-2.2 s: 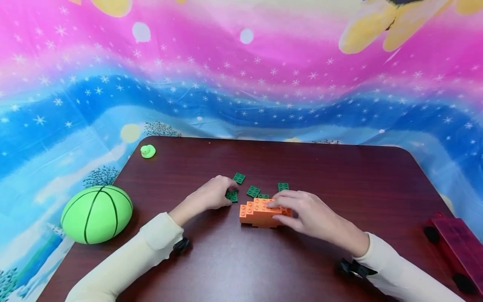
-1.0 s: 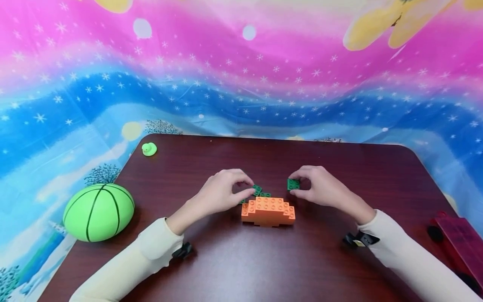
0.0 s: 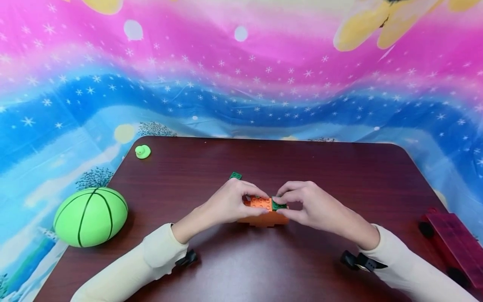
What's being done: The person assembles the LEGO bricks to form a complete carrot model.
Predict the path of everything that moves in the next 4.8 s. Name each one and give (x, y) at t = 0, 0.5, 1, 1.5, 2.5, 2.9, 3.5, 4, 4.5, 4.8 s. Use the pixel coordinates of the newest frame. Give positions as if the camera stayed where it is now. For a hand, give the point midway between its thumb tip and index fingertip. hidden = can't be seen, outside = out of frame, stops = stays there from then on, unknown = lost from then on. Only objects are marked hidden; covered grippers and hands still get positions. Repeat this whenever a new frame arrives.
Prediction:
orange LEGO carrot body: (263, 213) (263, 213) (262, 212) (263, 215) (263, 216) (264, 216) (264, 216) (266, 216) (266, 209) (266, 204)
small green LEGO plate: (279, 205) (279, 205) (279, 207) (282, 210) (279, 209) (279, 206) (280, 207) (280, 206) (280, 200) (281, 194)
small green LEGO plate: hidden hidden hidden (235, 199) (249, 204) (251, 205) (251, 206) (251, 205) (252, 199) (253, 192)
small green LEGO plate: (260, 196) (260, 196) (260, 196) (260, 196) (260, 196) (260, 196) (260, 196) (261, 195) (275, 191) (284, 187)
left hand: (264, 207) (265, 207) (263, 199) (236, 201) (250, 207) (251, 208) (252, 210) (253, 211) (254, 204) (256, 197)
right hand: (271, 210) (271, 211) (266, 213) (268, 215) (266, 214) (268, 211) (268, 213) (264, 202) (275, 198) (280, 195)

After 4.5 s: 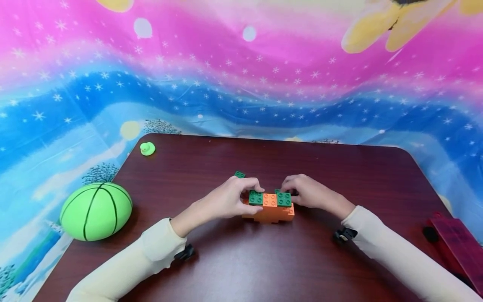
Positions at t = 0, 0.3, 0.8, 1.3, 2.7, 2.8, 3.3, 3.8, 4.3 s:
small green LEGO plate: (279, 191) (288, 187) (293, 173) (273, 192) stops
left hand: (258, 203) (260, 197) (260, 198) (260, 199) (261, 200) (261, 200) (261, 200) (250, 180) (239, 179)
right hand: (278, 198) (283, 196) (286, 177) (265, 196) (267, 200) stops

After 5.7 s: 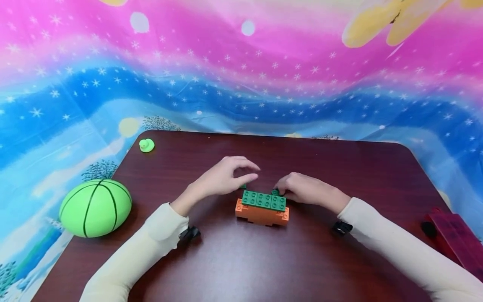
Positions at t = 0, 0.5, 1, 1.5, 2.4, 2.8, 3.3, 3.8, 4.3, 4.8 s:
small green LEGO plate: (276, 192) (292, 184) (286, 193) (284, 194) stops
left hand: (254, 177) (269, 203) (268, 199) (268, 199) (260, 180) (241, 186) (240, 184) (245, 190) (245, 194) (247, 194)
right hand: (278, 198) (287, 187) (283, 199) (281, 199) (272, 202) (265, 202) (258, 202) (259, 198) stops

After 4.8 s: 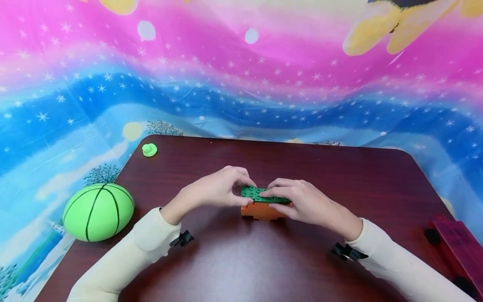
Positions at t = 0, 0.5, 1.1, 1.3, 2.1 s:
orange LEGO carrot body: (265, 210) (266, 209) (269, 209) (270, 202) (274, 189)
small green LEGO plate: (278, 200) (279, 200) (283, 197) (283, 184) (287, 165)
small green LEGO plate: (257, 195) (257, 194) (258, 195) (258, 183) (261, 164)
small green LEGO plate: (267, 199) (268, 199) (270, 196) (271, 183) (274, 164)
small green LEGO plate: (287, 201) (287, 201) (292, 196) (293, 181) (294, 162)
small green LEGO plate: (248, 192) (249, 192) (250, 192) (251, 179) (254, 160)
left hand: (249, 199) (252, 199) (248, 212) (252, 202) (254, 186)
right hand: (261, 203) (262, 203) (278, 209) (281, 201) (285, 188)

